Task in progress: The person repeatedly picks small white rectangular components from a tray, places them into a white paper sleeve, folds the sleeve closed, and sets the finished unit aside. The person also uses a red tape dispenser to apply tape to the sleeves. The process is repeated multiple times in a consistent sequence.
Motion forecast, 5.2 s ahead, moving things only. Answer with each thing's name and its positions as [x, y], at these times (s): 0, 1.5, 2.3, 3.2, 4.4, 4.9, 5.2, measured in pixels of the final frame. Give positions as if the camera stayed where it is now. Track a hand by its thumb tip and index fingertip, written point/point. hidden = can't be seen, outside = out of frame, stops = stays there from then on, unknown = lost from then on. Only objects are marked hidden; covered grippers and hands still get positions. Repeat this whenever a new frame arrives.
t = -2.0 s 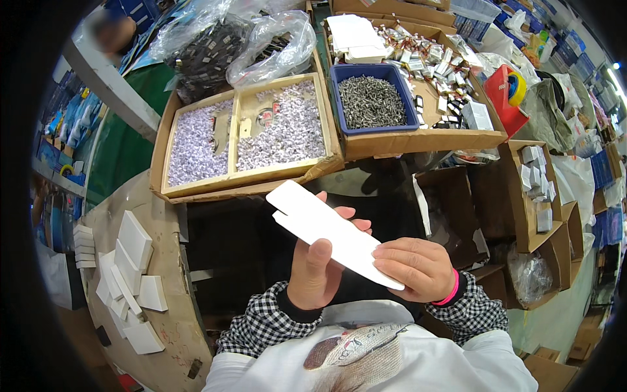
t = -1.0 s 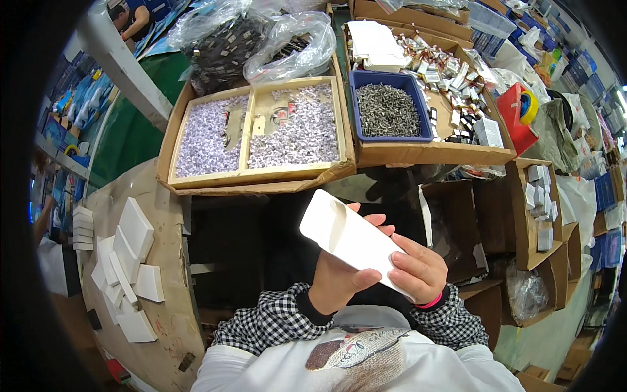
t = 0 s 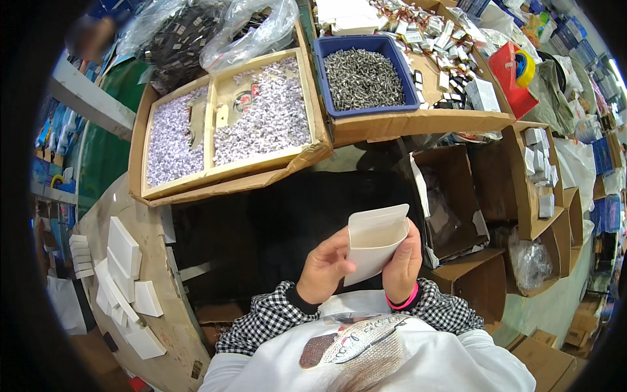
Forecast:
white paper sleeve box: [375, 245] [359, 245] [356, 255] [356, 259] [360, 267] [368, 274] [375, 277]
left hand: [353, 274]/[361, 237] [341, 243]/[339, 230] [343, 252]/[338, 226] [340, 247]/[337, 223] [347, 243]/[347, 228] [346, 255]/[358, 251] [358, 267]/[365, 252]
right hand: [409, 243]/[390, 215] [380, 238]/[379, 214] [375, 245]/[376, 225] [375, 243]/[373, 222] [379, 243]/[373, 222] [388, 260]/[384, 253] [391, 274]/[381, 255]

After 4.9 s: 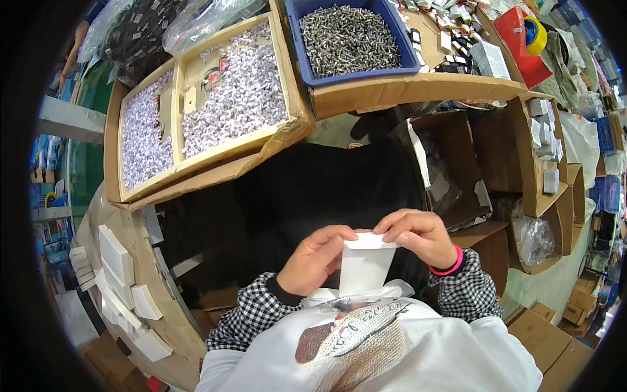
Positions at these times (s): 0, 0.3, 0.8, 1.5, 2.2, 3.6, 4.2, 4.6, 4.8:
white paper sleeve box: [365, 263] [373, 266] [361, 217] [357, 224] [348, 250] [362, 260] [361, 256] [351, 248] [352, 248]
left hand: [340, 242]/[353, 237] [353, 255]/[361, 238] [383, 244]/[346, 187] [374, 236]/[339, 189] [356, 244]/[330, 202] [357, 242]/[353, 227] [366, 243]/[360, 224] [343, 236]/[338, 225] [343, 231]/[337, 222]
right hand: [387, 246]/[382, 238] [390, 264]/[378, 242] [373, 209]/[372, 192] [370, 221]/[366, 204] [360, 231]/[363, 201] [368, 242]/[374, 221] [376, 228]/[373, 221] [444, 172]/[442, 169] [547, 97]/[546, 92]

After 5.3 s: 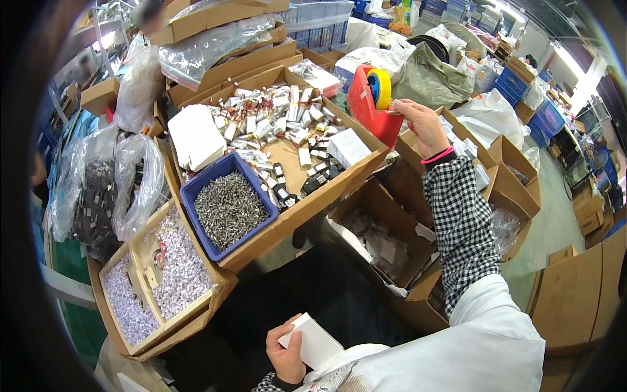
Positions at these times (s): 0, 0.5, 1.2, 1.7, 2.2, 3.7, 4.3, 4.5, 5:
white paper sleeve box: [313, 343] [314, 344] [299, 339] [301, 342] [302, 344] [317, 324] [312, 319] [308, 321] [300, 323]
piece of clear tape: [393, 111] [396, 121] [397, 160] [301, 329] [298, 330] hidden hidden hidden hidden
folded instruction leaflet: hidden hidden hidden hidden [327, 158] [343, 146] [327, 140] [315, 157] [307, 163]
left hand: [299, 333]/[291, 327] [300, 333]/[292, 329] [294, 335]/[279, 326] [304, 340]/[287, 330] [304, 344]/[291, 329] [334, 346]/[309, 307] [327, 340]/[307, 303] [323, 341]/[305, 305] [314, 346]/[295, 307]
right hand: [399, 99]/[392, 100] [404, 123]/[397, 126] [405, 165]/[398, 166] [304, 328]/[300, 312] [301, 328]/[300, 315] [350, 131]/[336, 127] [335, 131]/[333, 118] [318, 152]/[309, 133] [302, 160]/[300, 152]

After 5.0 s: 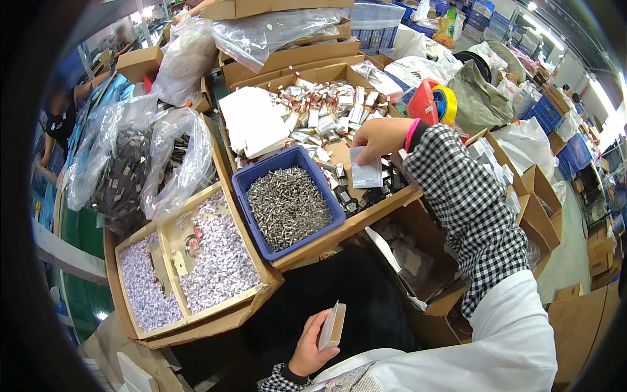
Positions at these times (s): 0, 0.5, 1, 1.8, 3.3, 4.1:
white paper sleeve box: [332, 326] [325, 325] [318, 336] [334, 344] [314, 337] [286, 341]
folded instruction leaflet: [365, 168] [353, 179] [363, 164] [326, 327] hidden hidden
small silver battery: hidden [331, 147] [366, 128] [321, 297] hidden hidden
short black cable: hidden hidden hidden hidden [178, 147] [159, 168]
left hand: [344, 350]/[328, 309] [329, 349]/[322, 310] [303, 355]/[327, 314] [306, 347]/[353, 326] [289, 362]/[325, 313] [262, 363]/[303, 319]
right hand: [361, 164]/[357, 155] [343, 180]/[343, 167] [360, 155]/[359, 144] [327, 319]/[316, 305] [184, 142]/[189, 141] [172, 150]/[175, 140]

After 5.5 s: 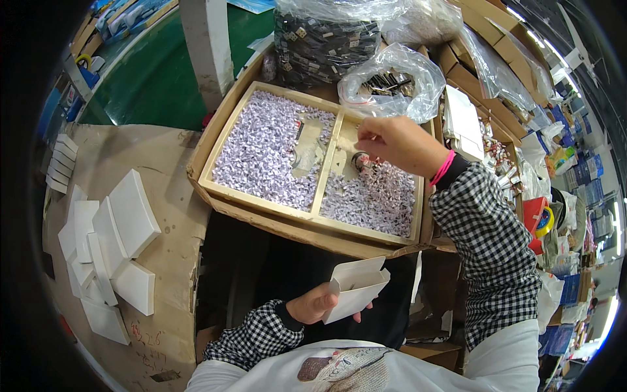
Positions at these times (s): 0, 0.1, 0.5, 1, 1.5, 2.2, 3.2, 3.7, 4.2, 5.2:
white paper sleeve box: [355, 291] [357, 291] [351, 291] [343, 290] [380, 302] [386, 301] [386, 319] [378, 327] [377, 330] [389, 338]
small white component: [358, 146] [352, 132] hidden hidden hidden hidden hidden hidden hidden hidden
small white component: hidden hidden [314, 129] [348, 272] hidden hidden hidden hidden hidden hidden
left hand: [330, 294]/[372, 284] [333, 297]/[371, 280] [326, 297]/[366, 278] [316, 291]/[367, 276] [359, 300]/[399, 289] [369, 301]/[399, 289] [377, 316]/[380, 290] [366, 325]/[373, 315] [369, 318]/[378, 310] [387, 331]/[398, 321]
right hand: [362, 145]/[364, 140] [356, 132]/[355, 127] [323, 129]/[326, 129] [363, 273]/[358, 266] [422, 294]/[410, 283] [473, 205]/[472, 199] [400, 320]/[408, 305] [398, 324]/[398, 317] [395, 327]/[394, 319] [403, 334]/[400, 325]

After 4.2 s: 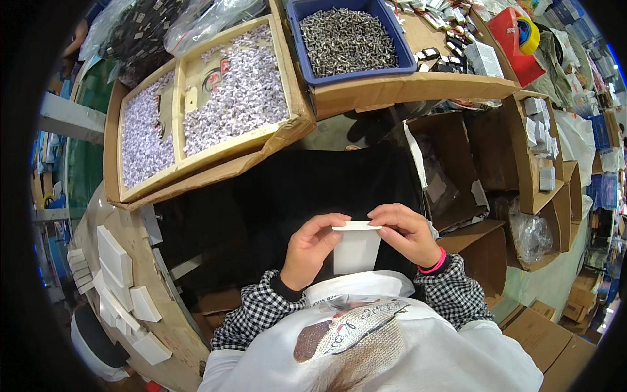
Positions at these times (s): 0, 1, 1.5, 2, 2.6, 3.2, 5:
white paper sleeve box: [357, 247] [370, 254] [375, 243] [379, 247] [368, 240] [366, 249] [348, 247]
left hand: [339, 235]/[344, 221] [365, 245]/[374, 227] [392, 262]/[359, 206] [390, 268]/[369, 208] [383, 254]/[354, 202] [360, 248]/[359, 216] [344, 230]/[345, 223]
right hand: [380, 235]/[373, 224] [389, 243]/[377, 232] [388, 235]/[386, 226] [387, 238]/[377, 219] [377, 230]/[367, 210] [372, 235]/[370, 218] [549, 67]/[540, 63]

